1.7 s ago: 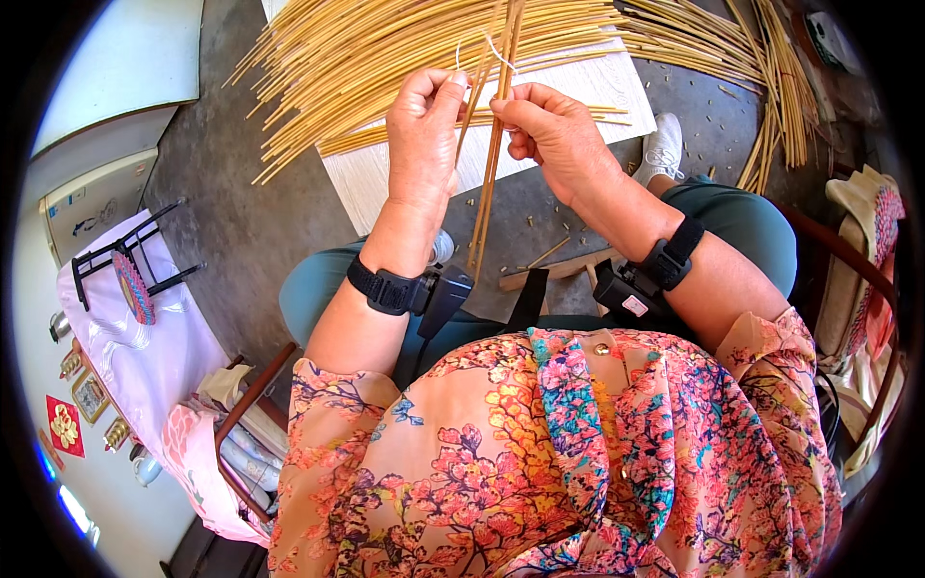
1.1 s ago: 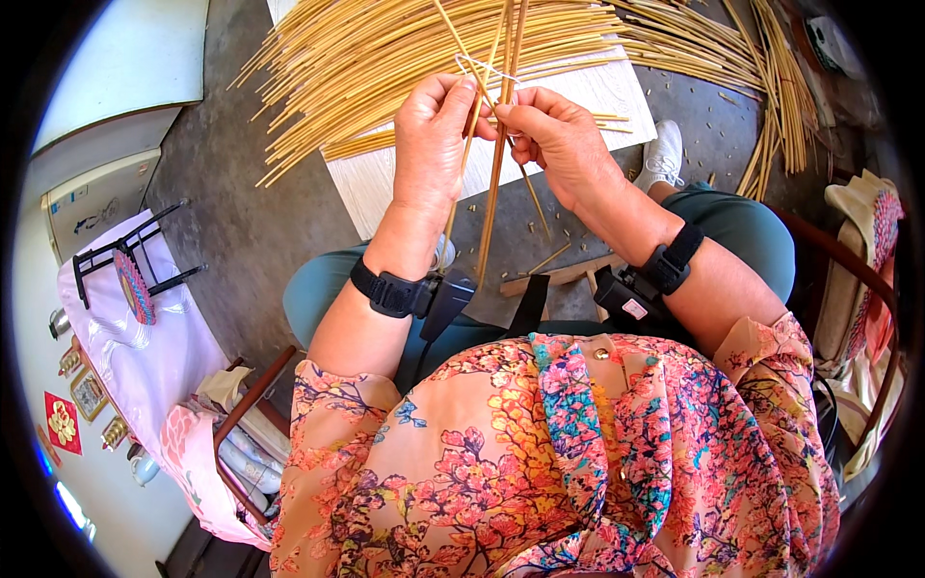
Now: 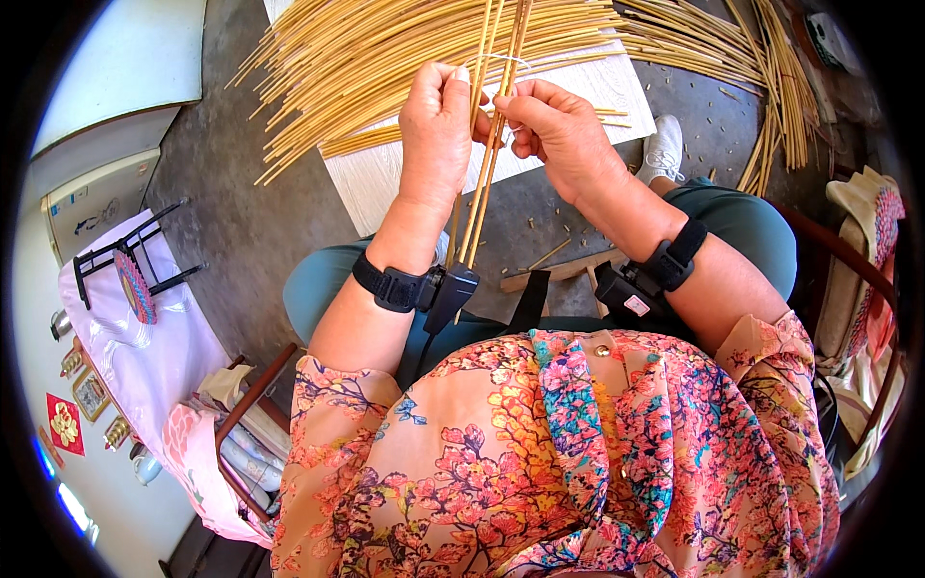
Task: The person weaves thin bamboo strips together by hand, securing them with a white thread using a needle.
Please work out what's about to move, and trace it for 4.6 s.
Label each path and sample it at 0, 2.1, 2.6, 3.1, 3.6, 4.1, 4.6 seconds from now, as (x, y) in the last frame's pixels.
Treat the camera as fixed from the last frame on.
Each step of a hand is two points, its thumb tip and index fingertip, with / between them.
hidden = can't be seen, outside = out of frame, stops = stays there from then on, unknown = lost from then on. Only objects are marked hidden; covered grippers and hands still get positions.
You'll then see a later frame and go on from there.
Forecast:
small bunch of thin bamboo strips: (491, 118) (484, 303) (500, 340) (512, 348) (505, 352) (492, 347) (482, 344)
white thread with needle: (502, 59) hidden hidden hidden (609, 278) (598, 267) (617, 262)
left hand: (462, 72)/(471, 87) (527, 310)/(508, 310) (526, 340)/(516, 338) (522, 358)/(528, 347) (524, 353)/(524, 333) (492, 355)/(497, 325) (481, 341)/(478, 339)

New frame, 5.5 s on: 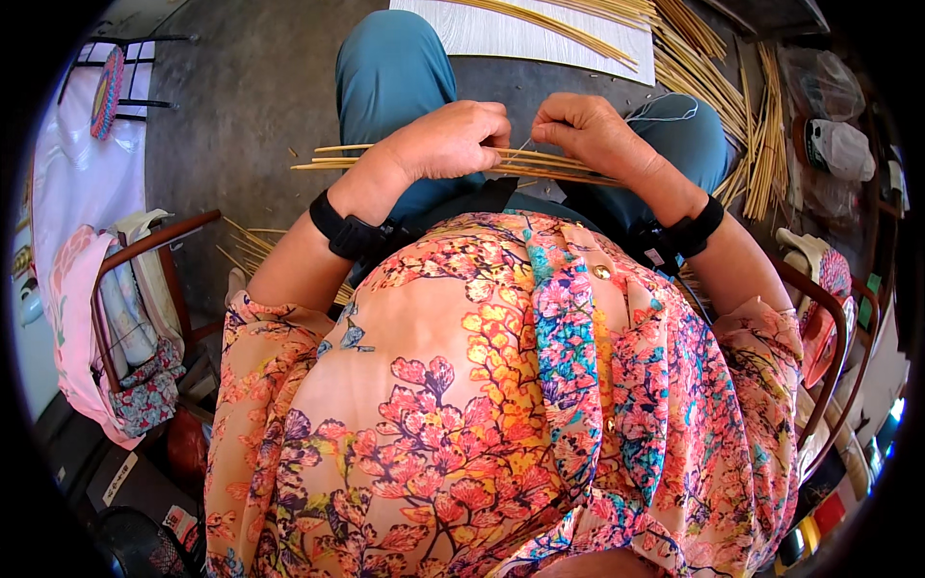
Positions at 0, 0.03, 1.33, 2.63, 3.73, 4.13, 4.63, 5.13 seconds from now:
small bunch of thin bamboo strips: (494, 160) (494, 161) (505, 154) (500, 128) stops
left hand: (496, 160)/(494, 149) (496, 161)/(494, 150) (496, 143)/(501, 143) (502, 139)/(507, 147) (498, 144)/(501, 149) (491, 125)/(500, 132) (496, 125)/(494, 129) (498, 127)/(499, 131)
right hand: (539, 133)/(541, 130) (538, 132)/(540, 130) (527, 113)/(533, 113) (523, 90)/(525, 95) stops

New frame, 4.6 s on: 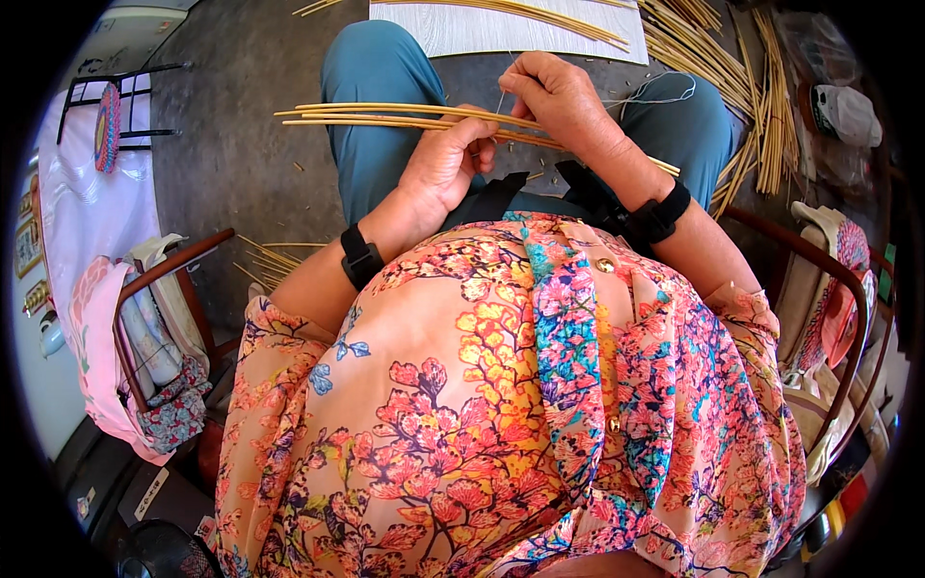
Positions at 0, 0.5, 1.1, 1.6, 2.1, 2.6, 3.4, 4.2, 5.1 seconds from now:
left hand: (490, 121)/(489, 125) (493, 123)/(494, 126) (491, 117)/(497, 124) (491, 123)/(496, 124) (492, 128)/(498, 121) (493, 120)/(495, 125) (489, 131)/(495, 133) (492, 141)/(499, 146) (484, 114)/(487, 108)

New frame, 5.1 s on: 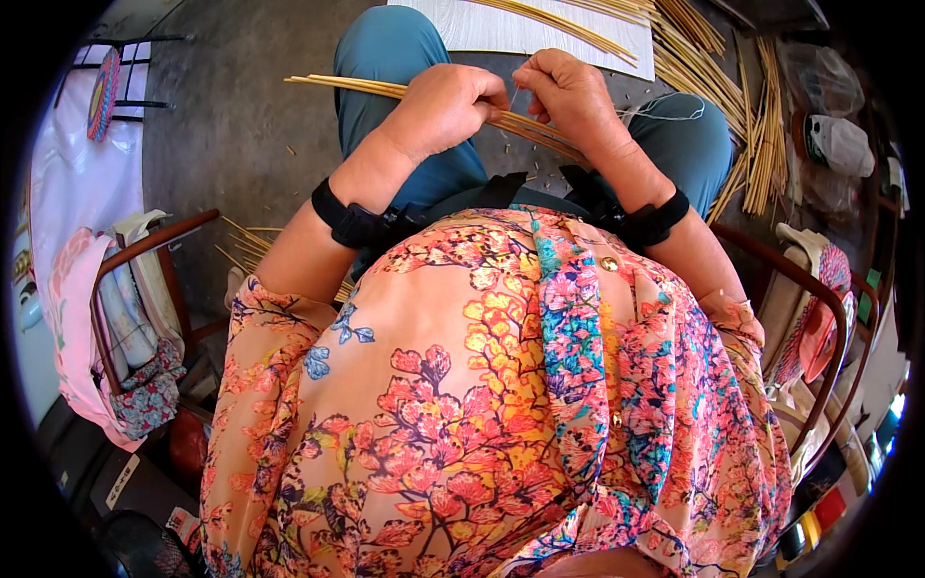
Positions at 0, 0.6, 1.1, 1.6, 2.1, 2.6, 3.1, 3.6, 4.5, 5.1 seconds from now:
small bunch of thin bamboo strips: (494, 117) (500, 117) (497, 109) (492, 105) (488, 95) (491, 94) (484, 96) (475, 102) (475, 102) (518, 123)
white thread with needle: (653, 116) (658, 111) (590, 97) (542, 71) (619, 97) (634, 93) (627, 90) (520, 66) (619, 129) (628, 130)
left hand: (493, 109)/(497, 104) (513, 102)/(512, 98) (526, 75)/(519, 79) (516, 72)/(509, 73) (507, 61)/(503, 57) (489, 46)/(486, 44) (477, 52)/(473, 54) (473, 46)/(477, 53) (527, 81)/(530, 87) (540, 121)/(539, 93)
right hand: (520, 75)/(523, 80) (526, 75)/(524, 77) (613, 36)/(615, 34) (563, 97)/(563, 88) (514, 100)/(518, 87) (506, 81)/(506, 75) (496, 72)/(498, 71) (568, 42)/(565, 43) (724, 122)/(718, 126) (737, 103)/(727, 106)

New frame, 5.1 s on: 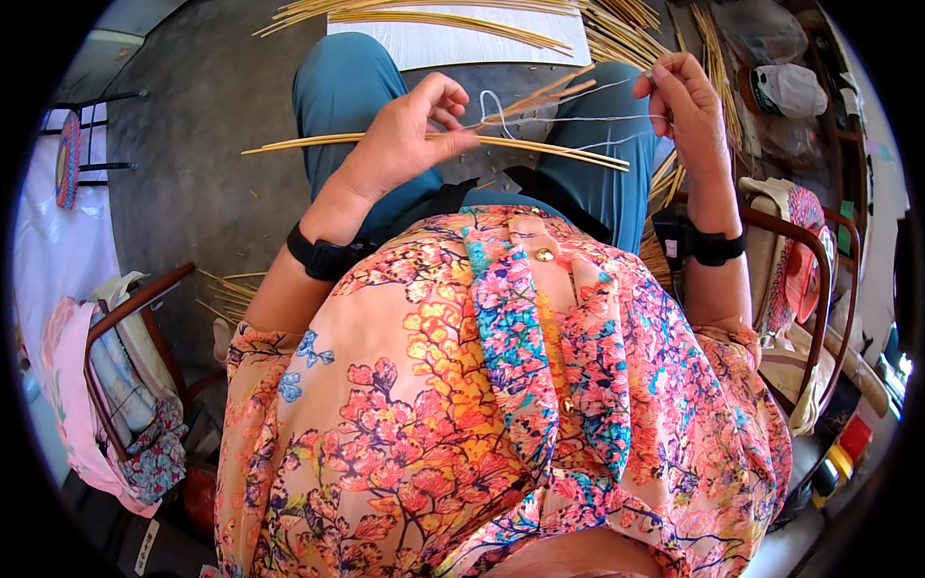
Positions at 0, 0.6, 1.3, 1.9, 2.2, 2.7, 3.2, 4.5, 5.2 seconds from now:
small bunch of thin bamboo strips: (448, 136) (458, 128) (469, 167) (451, 168) stops
white thread with needle: (556, 120) (593, 120) (601, 131) (518, 115) (543, 96) (550, 85) (486, 122) (535, 118) (498, 125)
left hand: (468, 130)/(463, 104) (453, 138)/(462, 120) (475, 188)/(471, 176) (514, 87)/(517, 77) (471, 77)/(471, 98) (476, 84)/(487, 93) (481, 102)/(490, 94) (444, 129)/(458, 118) (448, 138)/(456, 130)
right hand: (661, 69)/(652, 74) (691, 97)/(684, 100) (726, 57)/(718, 58) (576, 25)/(569, 33) (705, 59)/(686, 52) (731, 101)/(720, 95) (523, 102)/(521, 105) (672, 85)/(674, 86) (517, 118)/(518, 121)

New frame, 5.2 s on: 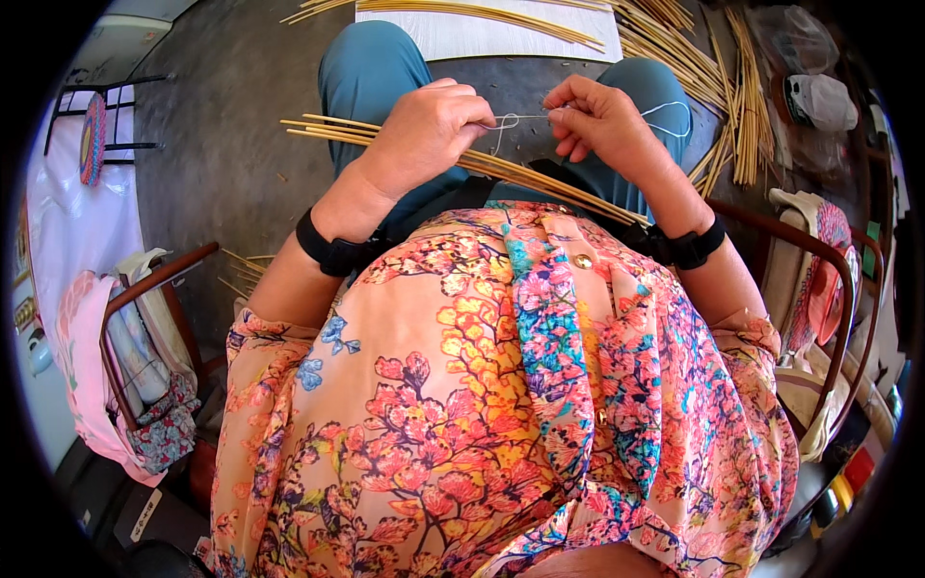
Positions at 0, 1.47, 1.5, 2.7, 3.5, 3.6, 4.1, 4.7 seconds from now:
white thread with needle: (532, 117) (547, 142) (547, 143) (590, 161) (593, 165) (592, 165) (591, 157) (593, 151)
left hand: (480, 127)/(489, 120) (499, 147)/(504, 135) (500, 148)/(505, 136) (488, 138)/(494, 124) (486, 148)/(498, 134) (487, 150)/(500, 136) (481, 157)/(484, 152) (484, 165)/(483, 163)
right hand: (552, 111)/(553, 114) (582, 136)/(583, 141) (582, 136)/(583, 141) (668, 176)/(670, 178) (677, 176)/(674, 183) (678, 175)/(674, 181) (679, 163)/(674, 168) (677, 154)/(671, 160)

